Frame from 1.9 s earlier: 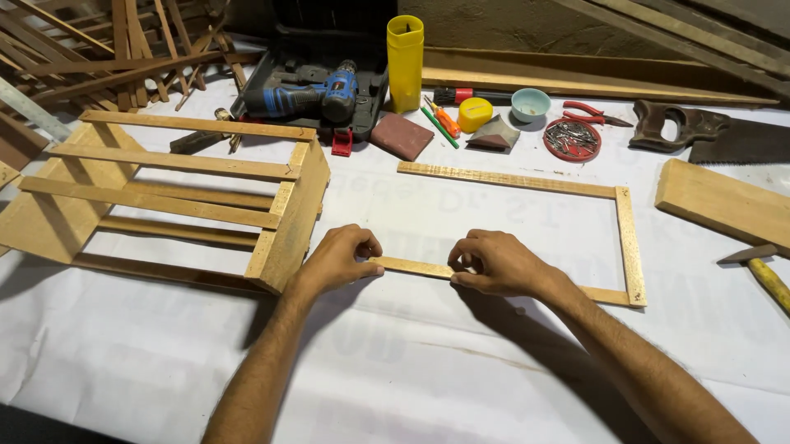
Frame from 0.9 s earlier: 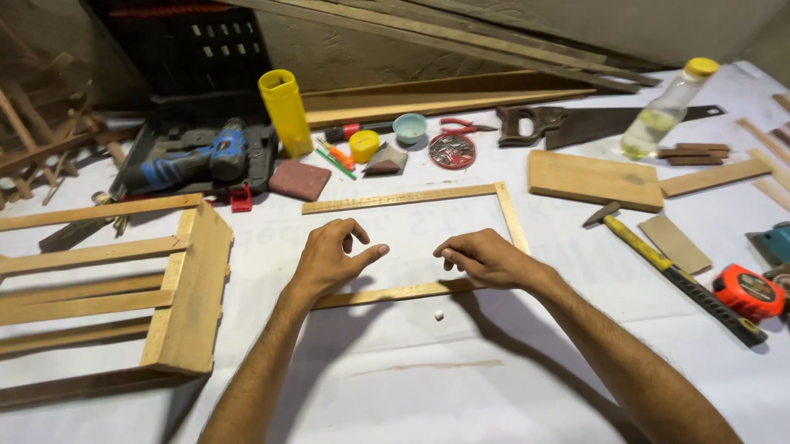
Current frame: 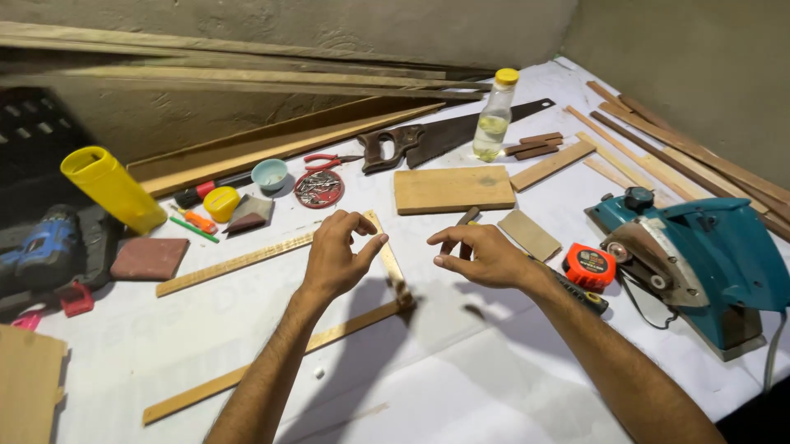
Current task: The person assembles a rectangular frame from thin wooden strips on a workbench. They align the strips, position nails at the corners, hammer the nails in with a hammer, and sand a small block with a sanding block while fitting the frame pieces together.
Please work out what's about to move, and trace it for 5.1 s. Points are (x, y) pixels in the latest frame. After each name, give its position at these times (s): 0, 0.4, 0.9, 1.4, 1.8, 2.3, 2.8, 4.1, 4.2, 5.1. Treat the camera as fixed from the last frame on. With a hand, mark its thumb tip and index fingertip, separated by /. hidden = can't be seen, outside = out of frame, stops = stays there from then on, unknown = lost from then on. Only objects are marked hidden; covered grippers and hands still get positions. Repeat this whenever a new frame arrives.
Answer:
short thin wooden strip: (607, 174) (607, 174) (607, 174) (607, 174) (626, 181) (637, 182) (695, 113) (524, 131) (533, 127) (292, 208)
left hand: (384, 239)/(371, 235) (495, 195)/(480, 192) (695, 130)/(669, 125) (640, 128)/(621, 121) (620, 163)/(603, 162) (633, 162)/(618, 167) (689, 104)/(674, 116) (521, 126)/(506, 133) (523, 124)/(508, 131) (286, 196)/(293, 206)
right hand: (436, 262)/(430, 245) (550, 216)/(540, 189) outside/(776, 107) (689, 120)/(685, 119) (635, 182)/(636, 179) (647, 192)/(654, 192) (723, 118)/(708, 125) (544, 150)/(527, 166) (549, 149)/(533, 169) (326, 234)/(312, 231)

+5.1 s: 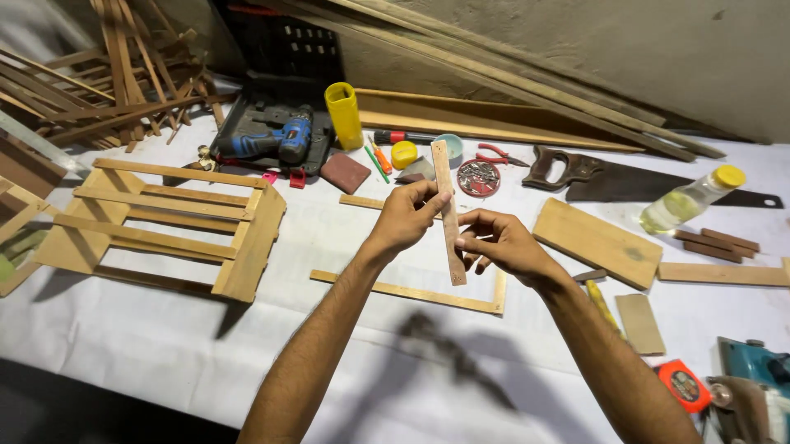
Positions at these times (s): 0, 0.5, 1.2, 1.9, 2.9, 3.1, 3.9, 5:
three-sided wooden frame: (437, 213) (437, 213) (437, 213) (437, 213) (429, 214) (429, 215) (449, 226) (429, 225)
short thin wooden strip: (448, 213) (346, 227) (335, 239) hidden (346, 241) stops
left hand: (449, 197)/(449, 203) (319, 215)/(321, 213) (316, 220)/(319, 217) (375, 235)/(371, 223) (400, 219)/(416, 212) (402, 217)/(416, 209) (446, 251)/(450, 241) (478, 321)/(478, 312)
right hand: (460, 240)/(451, 229) (340, 235)/(345, 236) (328, 244)/(346, 241) (448, 263)/(463, 258) (489, 281)/(499, 269) (489, 276)/(498, 265) (514, 289)/(521, 281) (506, 309)/(515, 294)

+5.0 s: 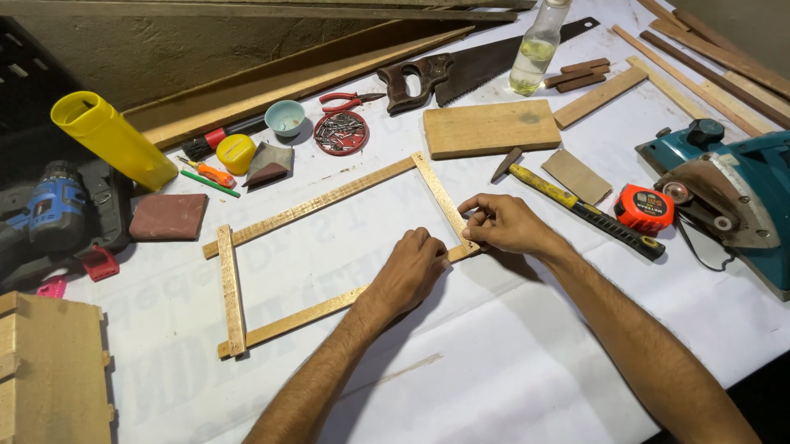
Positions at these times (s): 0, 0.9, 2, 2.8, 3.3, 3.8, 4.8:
three-sided wooden frame: (323, 200) (329, 202) (339, 208) (336, 205) (334, 204) (337, 205) (342, 194)
hammer with yellow and black handle: (575, 203) (575, 203) (572, 192) (561, 236) (582, 224) (588, 229) (548, 214)
left hand: (449, 267)/(441, 258) (450, 270)/(442, 258) (455, 243)/(464, 219) (463, 232)/(461, 214) (465, 229)/(463, 215) (438, 224)/(434, 199) (237, 275)/(217, 282)
right hand: (466, 233)/(463, 214) (468, 236)/(466, 219) (567, 195)/(564, 180) (543, 244)/(518, 220) (557, 220)/(542, 195) (536, 217)/(527, 183) (307, 234)/(302, 205)

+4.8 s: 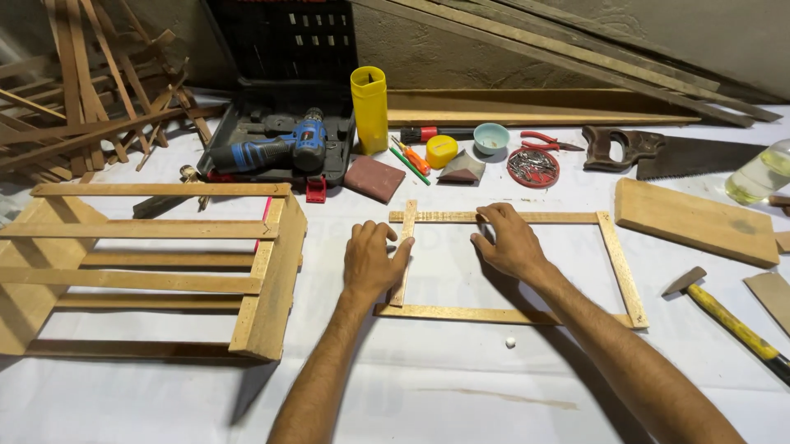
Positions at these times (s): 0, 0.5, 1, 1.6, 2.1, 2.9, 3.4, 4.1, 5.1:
three-sided wooden frame: (525, 217) (524, 218) (527, 215) (530, 214) (532, 215) (508, 219) (502, 223) stops
short thin wooden strip: (404, 253) (404, 254) (403, 257) (396, 261) stops
left hand: (411, 243)/(392, 242) (415, 241)/(398, 240) (414, 241)/(398, 243) (406, 245)/(389, 244) (403, 246)/(386, 248) (385, 277)/(375, 261) (383, 329)/(395, 296) (384, 327)/(394, 303) (400, 276)/(383, 258)
right hand: (473, 238)/(479, 213) (477, 226)/(479, 215) (477, 222)/(480, 214) (477, 222)/(481, 212) (478, 222)/(481, 212) (446, 255)/(452, 234) (417, 319)/(413, 306) (417, 320)/(412, 310) (411, 299)/(410, 287)

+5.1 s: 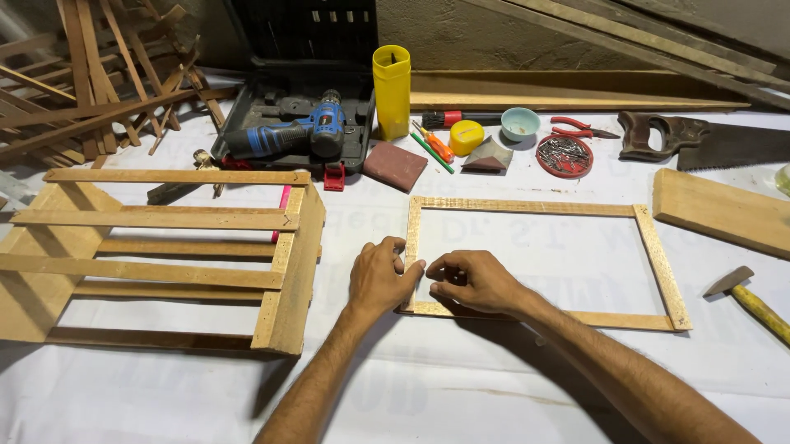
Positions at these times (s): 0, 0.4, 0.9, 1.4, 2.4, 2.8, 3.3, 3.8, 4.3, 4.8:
left hand: (420, 266)/(401, 246) (421, 266)/(402, 249) (412, 266)/(402, 241) (412, 267)/(404, 242) (417, 250)/(408, 243) (425, 210)/(409, 203) (426, 208)/(413, 207) (424, 207)/(412, 217) (422, 209)/(411, 226) (424, 208)/(407, 211)
right hand: (433, 290)/(431, 277) (433, 290)/(431, 278) (441, 324)/(429, 290) (443, 319)/(436, 300) (422, 266)/(442, 278) stops

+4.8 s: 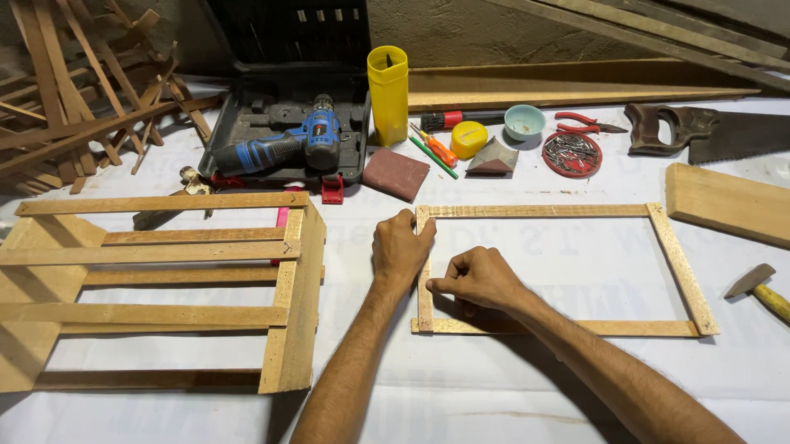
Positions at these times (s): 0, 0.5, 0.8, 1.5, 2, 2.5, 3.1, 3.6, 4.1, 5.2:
short thin wooden strip: (425, 269) (423, 272) (418, 248) stops
hammer with yellow and black handle: (776, 303) (776, 303) (776, 303) (776, 303) (776, 303) (776, 303) (776, 303) (776, 303) (776, 303) (716, 246)
small metal nail: hidden hidden hidden hidden hidden hidden (588, 143) (626, 159) (740, 244) (608, 161)
left hand: (433, 220)/(414, 224) (438, 226)/(424, 219) (531, 206)/(518, 197) (568, 163)/(557, 159) (563, 152)/(554, 147) (560, 142)/(554, 136) (577, 137)/(576, 125) (630, 159)/(631, 149) (735, 251)/(739, 246) (620, 177)/(615, 145)
right hand: (431, 286)/(454, 294) (465, 261)/(477, 281) (609, 253)/(612, 265) (645, 196)/(641, 187) (586, 159)/(587, 157) (571, 154)/(572, 155) (594, 146)/(588, 146) (633, 162)/(627, 145) (786, 250)/(775, 243) (757, 230)/(737, 235)

